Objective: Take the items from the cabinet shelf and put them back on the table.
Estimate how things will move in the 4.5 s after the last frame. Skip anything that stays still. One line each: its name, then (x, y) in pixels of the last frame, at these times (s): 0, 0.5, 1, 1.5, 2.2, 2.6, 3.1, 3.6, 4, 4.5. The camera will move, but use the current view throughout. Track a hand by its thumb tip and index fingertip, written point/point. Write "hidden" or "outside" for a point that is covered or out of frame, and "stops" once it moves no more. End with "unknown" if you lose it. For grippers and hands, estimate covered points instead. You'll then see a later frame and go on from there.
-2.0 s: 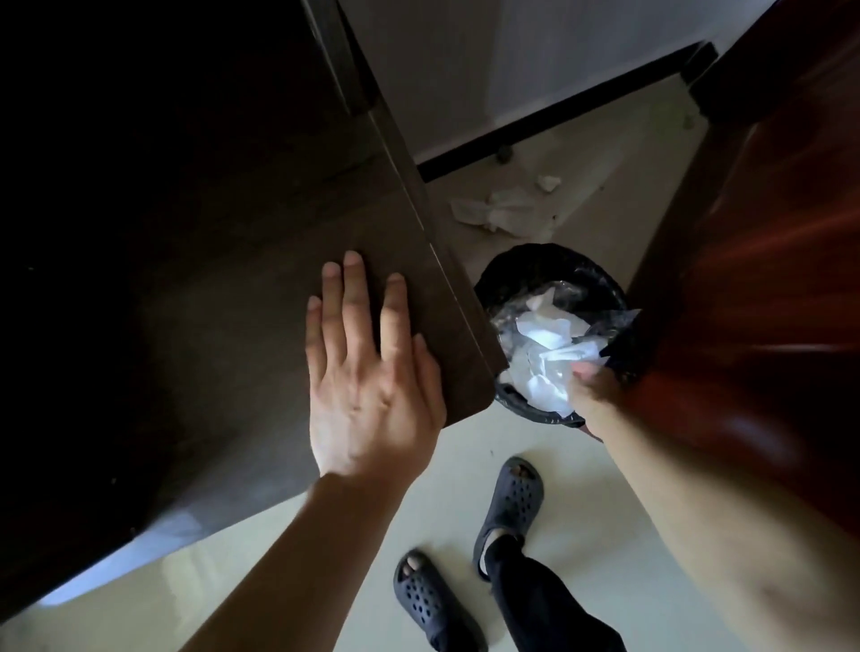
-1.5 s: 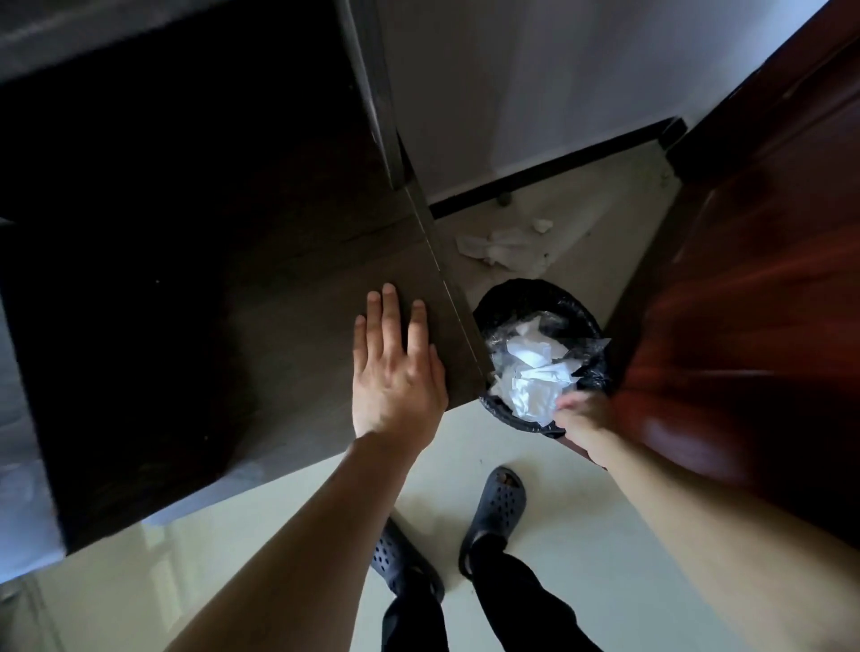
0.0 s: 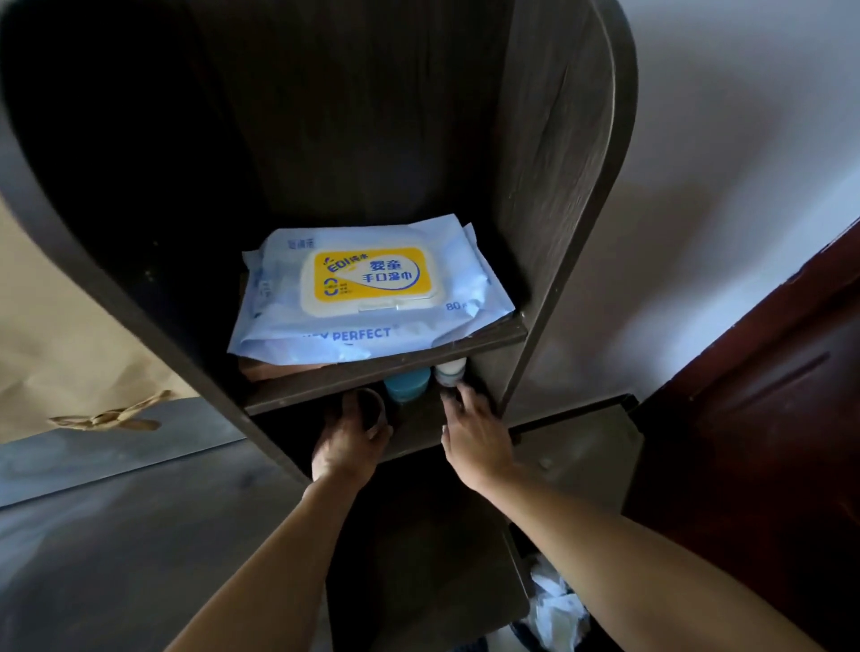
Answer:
round powder jar with beige lid: (365, 410) (355, 517) outside outside outside outside outside stops
small square bottle with black cap: (446, 430) (434, 467) outside outside outside outside stops
left hand: (389, 425)/(353, 393) (374, 540)/(349, 478) outside outside outside outside outside outside outside (368, 480)/(376, 435)
right hand: (446, 428)/(444, 391) (443, 485)/(425, 460) outside outside outside outside outside outside outside/(313, 650) (447, 590)/(469, 546)

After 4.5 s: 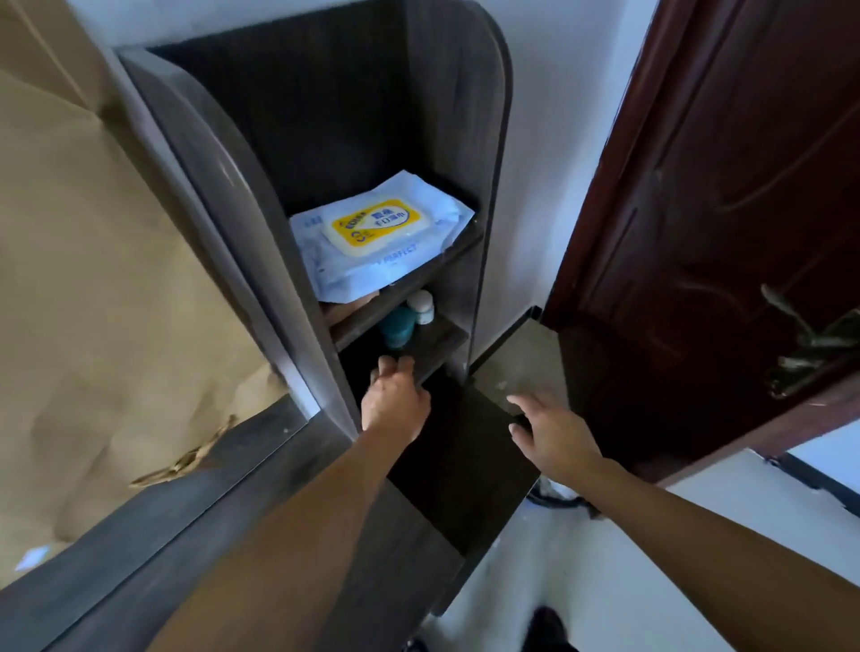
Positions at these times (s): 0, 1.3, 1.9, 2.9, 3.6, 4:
teal jar: (396, 327) (398, 383) (421, 452) outside outside outside
small white jar: (421, 307) (421, 304) (439, 358) outside outside outside
left hand: (423, 387)/(409, 359) (414, 392)/(384, 373) (439, 460)/(409, 436) outside outside outside
right hand: (511, 420)/(508, 392) (431, 340)/(412, 310) (440, 370)/(428, 350) outside outside outside

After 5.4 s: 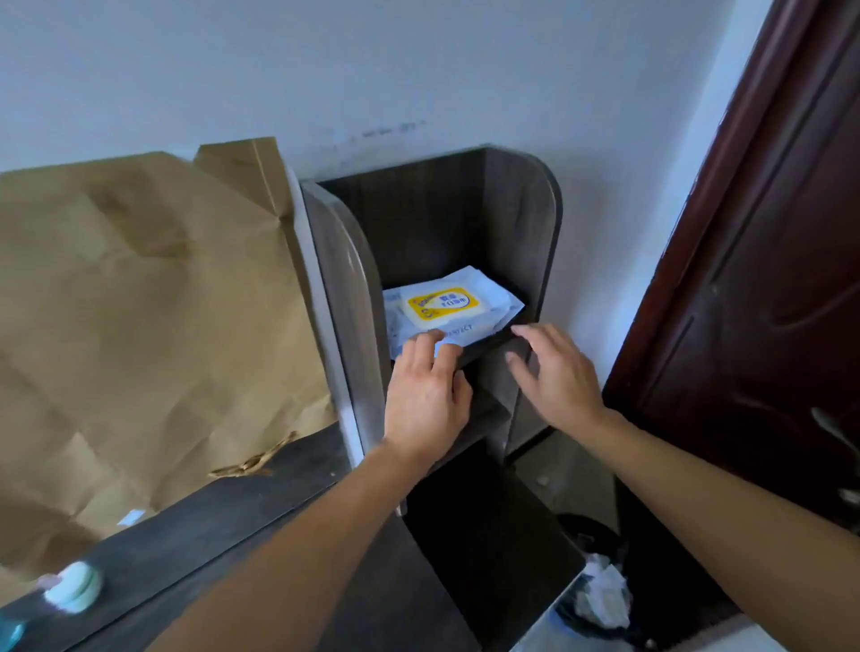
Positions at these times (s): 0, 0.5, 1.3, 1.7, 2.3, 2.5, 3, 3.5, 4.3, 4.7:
blue wet wipes pack with yellow lid: (446, 311) (438, 313) (493, 342) (438, 565) (393, 622) stops
small square pink compact: hidden hidden hidden (450, 332) (450, 332) (450, 332) (450, 332) (450, 332) (462, 369) (328, 589)
clear rectangular case with white label: hidden hidden hidden (483, 307) (483, 307) (483, 307) (483, 307) (476, 303) (482, 333) (414, 512)
left hand: (452, 374)/(451, 354) (433, 383)/(427, 330) (421, 388)/(428, 411) (407, 567)/(414, 585) outside (349, 630)/(337, 621) (435, 433)/(433, 423) (460, 345)/(435, 333) (477, 394)/(459, 372) (359, 600)/(326, 607)
right hand: (513, 354)/(518, 330) (481, 285)/(495, 295) (489, 258)/(494, 270) (411, 491)/(423, 493) (359, 554)/(363, 557) (372, 540)/(367, 527) (463, 378)/(460, 373) (479, 327)/(473, 296) (508, 351)/(493, 314) (442, 517)/(411, 497)

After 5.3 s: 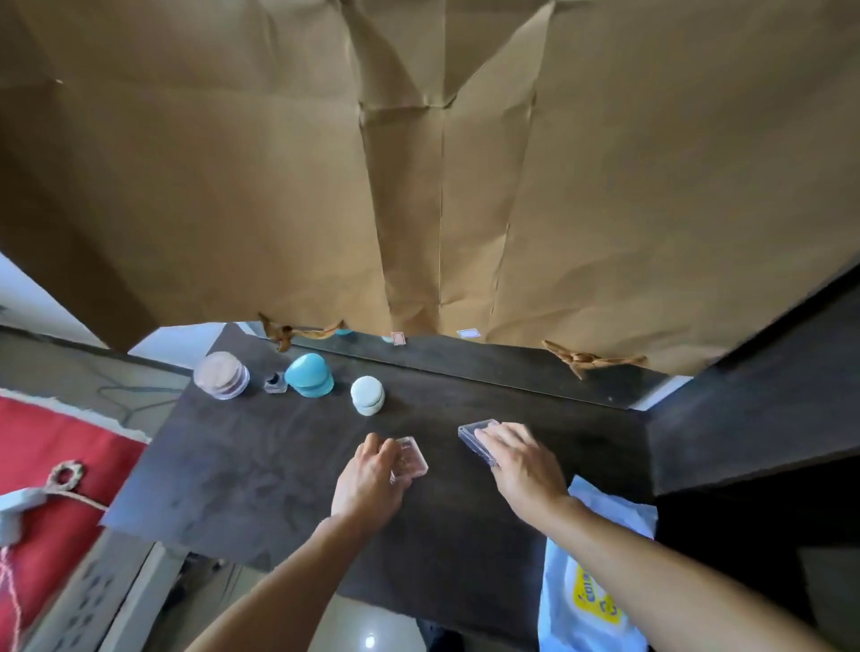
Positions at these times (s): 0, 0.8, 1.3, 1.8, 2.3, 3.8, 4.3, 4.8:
small square pink compact: (406, 460) (420, 410) stops
clear rectangular case with white label: (481, 440) (459, 417) stops
flat pink rectangular box: outside outside outside outside outside outside (454, 559) (465, 523)
tiny round red pot: outside outside outside outside outside outside (585, 509) (536, 458)
left hand: (409, 475)/(396, 453) (392, 436)/(403, 414) (567, 530)/(569, 524) outside outside outside (471, 616)/(448, 572) (477, 598)/(461, 557)
right hand: (496, 481)/(480, 447) (467, 451)/(468, 420) (664, 551)/(648, 525) outside outside outside (573, 517)/(568, 492) (531, 455)/(535, 446)

